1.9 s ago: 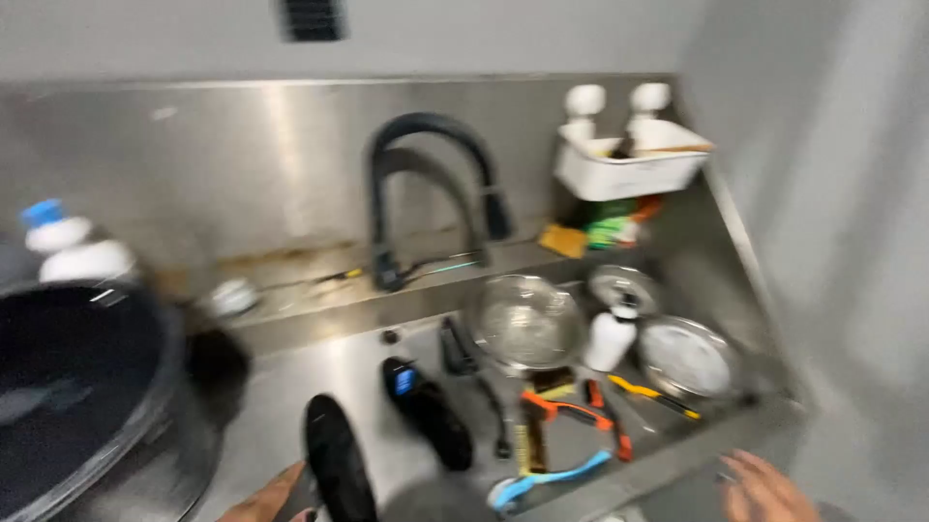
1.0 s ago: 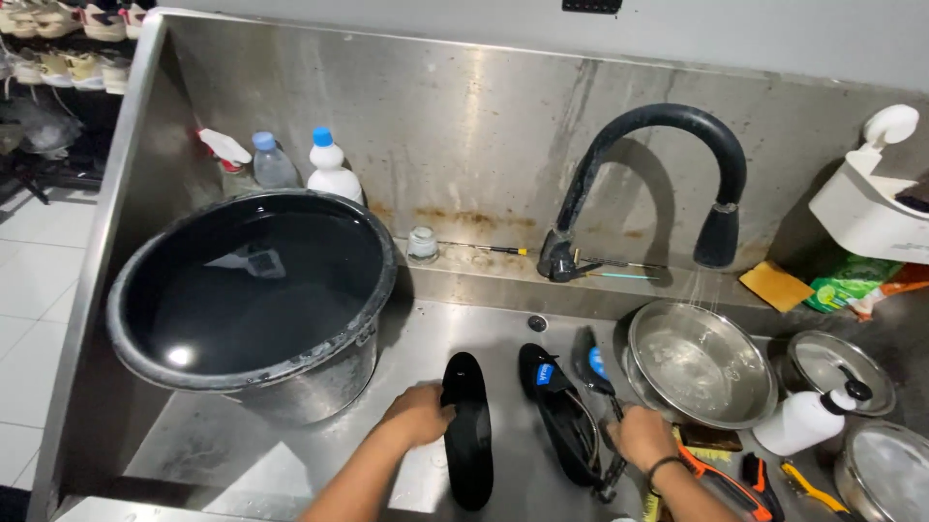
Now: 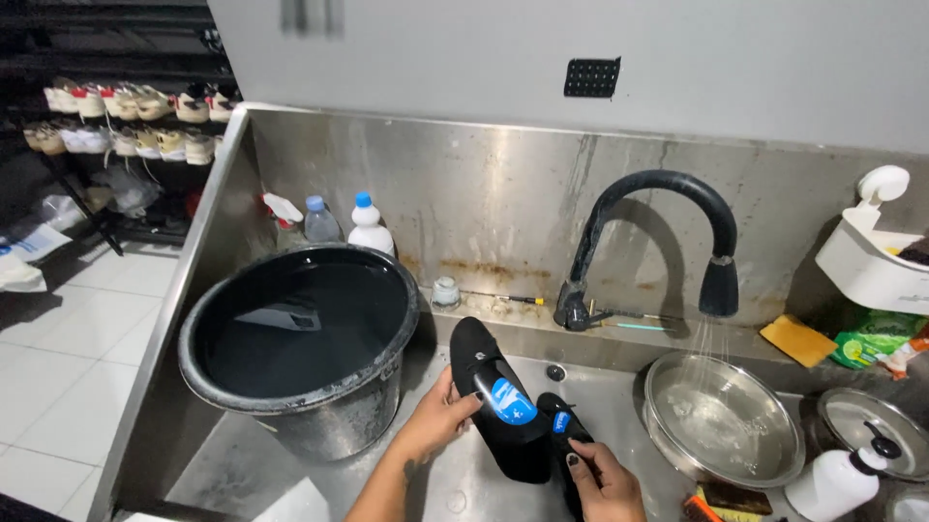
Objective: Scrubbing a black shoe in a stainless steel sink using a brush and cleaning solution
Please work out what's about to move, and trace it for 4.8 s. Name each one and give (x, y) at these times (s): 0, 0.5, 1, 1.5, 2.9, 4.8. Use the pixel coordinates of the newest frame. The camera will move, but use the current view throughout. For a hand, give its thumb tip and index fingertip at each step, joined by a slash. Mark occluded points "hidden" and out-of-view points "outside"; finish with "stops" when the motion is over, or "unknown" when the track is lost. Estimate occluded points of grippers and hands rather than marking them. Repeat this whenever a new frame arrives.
black flat shoe: (496, 403) (487, 396) (482, 419) (478, 424) (476, 448) (467, 414)
black flat shoe with blue-labelled insert: (565, 438) (565, 438) (565, 438) (565, 438) (579, 465) hidden
black shoe tree with blue label: (520, 410) (501, 388) (493, 382) (490, 389) hidden hidden
left hand: (479, 399)/(472, 359) (451, 381)/(474, 350) (457, 388)/(434, 380) (451, 397)/(440, 380) (464, 447)/(459, 408) (457, 408)/(452, 385)
right hand: (573, 460)/(569, 447) (528, 440)/(524, 436) (549, 364)/(541, 371) (524, 401)/(527, 413) (582, 444)/(588, 424) (583, 502)/(569, 467)

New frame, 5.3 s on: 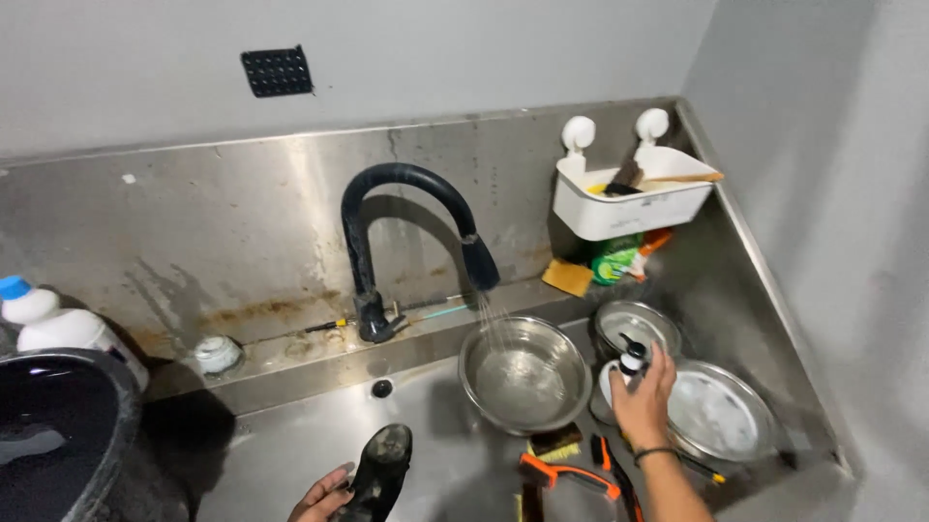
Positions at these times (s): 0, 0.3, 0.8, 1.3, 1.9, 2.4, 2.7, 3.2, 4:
black flat shoe: (377, 476) (374, 468) (367, 454) (357, 460) (347, 467) (361, 474) (359, 475) (357, 492) (353, 486)
white pump bottle: (620, 380) (615, 381) (616, 388) outside (410, 513) (474, 483) (637, 387) (609, 387) (611, 384)
wooden scrub brush with yellow bristles: (528, 505) (528, 505) (528, 505) (528, 505) (528, 505) (528, 505) (528, 505) (528, 505) outside
right hand: (614, 373)/(654, 342) (616, 370)/(633, 336) (633, 372)/(670, 343) (362, 515)/(347, 468) (384, 463)/(380, 425) (496, 454)/(509, 403) (656, 374)/(678, 339) (617, 372)/(638, 339) outside

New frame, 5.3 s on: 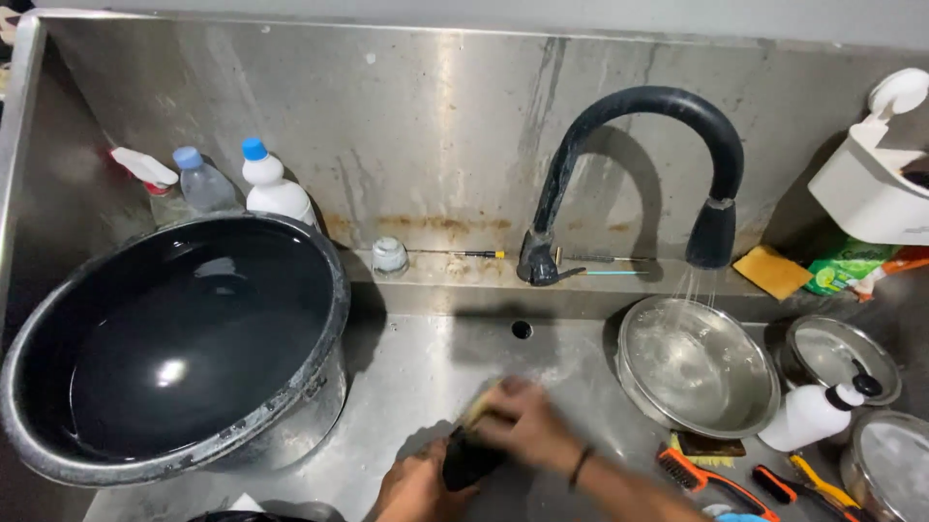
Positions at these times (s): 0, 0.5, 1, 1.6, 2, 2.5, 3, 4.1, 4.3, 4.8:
black flat shoe: (467, 452) (478, 435) (486, 423) (477, 420) (490, 436) (489, 443) (480, 428) (498, 441) (493, 446) (494, 434)
wooden scrub brush with yellow bristles: (482, 410) (508, 398) (550, 390) (524, 381) (680, 376) (510, 380) (524, 392) (681, 372) (538, 406) (533, 392)
left hand: (475, 489)/(448, 449) (480, 481)/(448, 461) (475, 478)/(442, 447) (464, 473)/(434, 446) (484, 490)/(450, 433) (479, 490)/(464, 448) (461, 460)/(447, 446) (482, 483)/(463, 441) (490, 489)/(467, 449) (483, 489)/(464, 448)
right hand: (482, 416)/(492, 411) (492, 427)/(502, 414) (535, 407)/(547, 390) (513, 396)/(520, 395) (661, 369)/(678, 366) (493, 410)/(501, 396) (518, 399)/(520, 392) (658, 369)/(679, 361) (544, 422)/(547, 410) (527, 401)/(534, 402)

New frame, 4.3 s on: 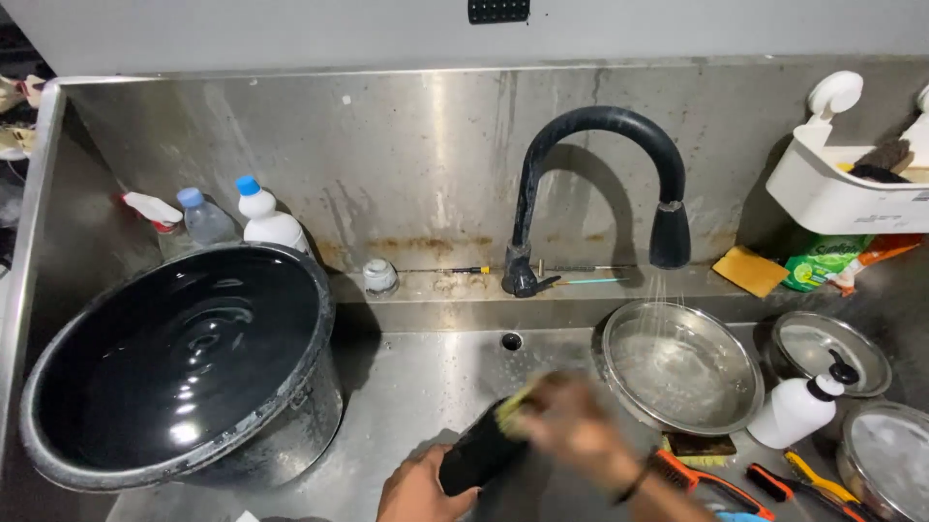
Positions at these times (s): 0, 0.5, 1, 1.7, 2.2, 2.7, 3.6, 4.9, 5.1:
black flat shoe: (480, 448) (481, 437) (478, 449) (482, 438) (467, 449) (484, 443) (483, 434) (498, 446) (498, 435)
wooden scrub brush with yellow bristles: (521, 406) (522, 396) (500, 398) (636, 365) (484, 441) (544, 381) (485, 437) (666, 379) (603, 367)
left hand: (477, 489)/(457, 453) (471, 490)/(453, 453) (472, 488)/(448, 454) (472, 482)/(443, 456) (472, 490)/(445, 454) (473, 489)/(445, 459) (474, 490)/(477, 441) (481, 493)/(466, 437) (486, 490)/(468, 435)
right hand: (526, 421)/(529, 410) (515, 405)/(523, 406) (493, 418)/(499, 413) (617, 373)/(633, 362) (484, 437)/(482, 423) (520, 393)/(527, 381) (483, 451)/(483, 430) (643, 366)/(664, 366) (590, 383)/(600, 369)

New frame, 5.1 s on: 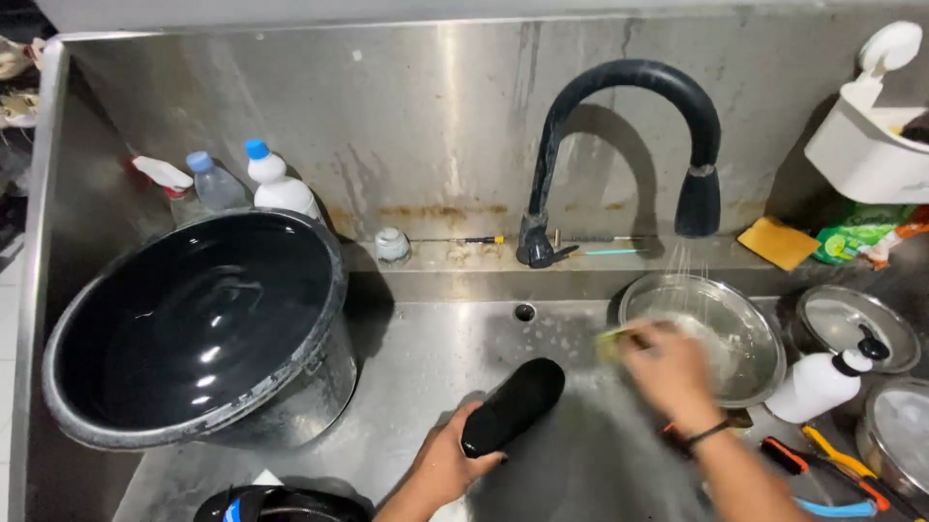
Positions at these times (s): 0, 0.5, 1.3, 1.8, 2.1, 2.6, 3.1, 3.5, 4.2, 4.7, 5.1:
black flat shoe: (512, 407) (517, 399) (498, 419) (490, 424) (498, 423) (488, 401) (500, 416) (496, 424) (480, 413) (525, 398) (487, 406)
wooden scrub brush with yellow bristles: (621, 342) (492, 426) (589, 368) (535, 383) (539, 367) (545, 366) (643, 342) (557, 381) (572, 337) (499, 420) (540, 373)
left hand: (500, 460)/(483, 407) (497, 451)/(493, 404) (473, 456)/(463, 411) (497, 460)/(478, 413) (488, 458)/(468, 417) (466, 455)/(453, 407) (493, 457)/(466, 404) (485, 459)/(459, 416) (454, 455)/(437, 405) (500, 446)/(481, 394) (460, 461)/(454, 406)
right hand: (608, 358)/(618, 345) (497, 431)/(496, 409) (572, 388)/(576, 369) (541, 404)/(542, 384) (522, 381)/(537, 369) (532, 387)/(533, 381) (627, 344)/(641, 332) (537, 389)/(540, 383) (564, 341)/(564, 332) (499, 410)/(499, 387) (527, 388)/(533, 382)

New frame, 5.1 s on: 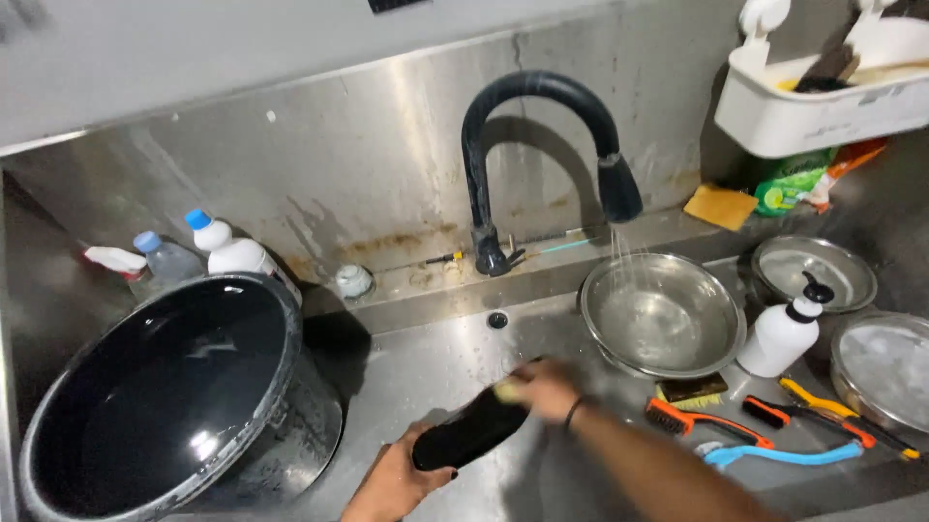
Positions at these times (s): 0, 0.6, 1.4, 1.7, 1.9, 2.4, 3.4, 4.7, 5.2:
black flat shoe: (470, 428) (474, 448) (479, 427) (488, 428) (486, 421) (479, 406) (505, 409) (482, 428) (492, 413)
white pump bottle: (782, 336) (782, 336) (782, 336) (782, 336) (782, 336) (779, 345) (587, 438) (785, 342) (783, 341)
wooden scrub brush with yellow bristles: (515, 384) (634, 481) (660, 471) (674, 500) (677, 490) stops
left hand: (451, 488)/(439, 433) (433, 466)/(417, 452) (430, 420)/(432, 439) (452, 436)/(444, 421) (461, 448)/(436, 426) (434, 413)/(441, 407) (455, 437)/(466, 413) (423, 432)/(433, 423) (468, 441)/(439, 408)
right hand: (509, 401)/(515, 393) (631, 513)/(622, 475) (669, 498)/(656, 500) (664, 469)/(650, 465) (699, 435)/(683, 435) (779, 323)/(824, 278) (567, 389)/(562, 352) (813, 319)/(842, 285) (718, 432)/(713, 429)

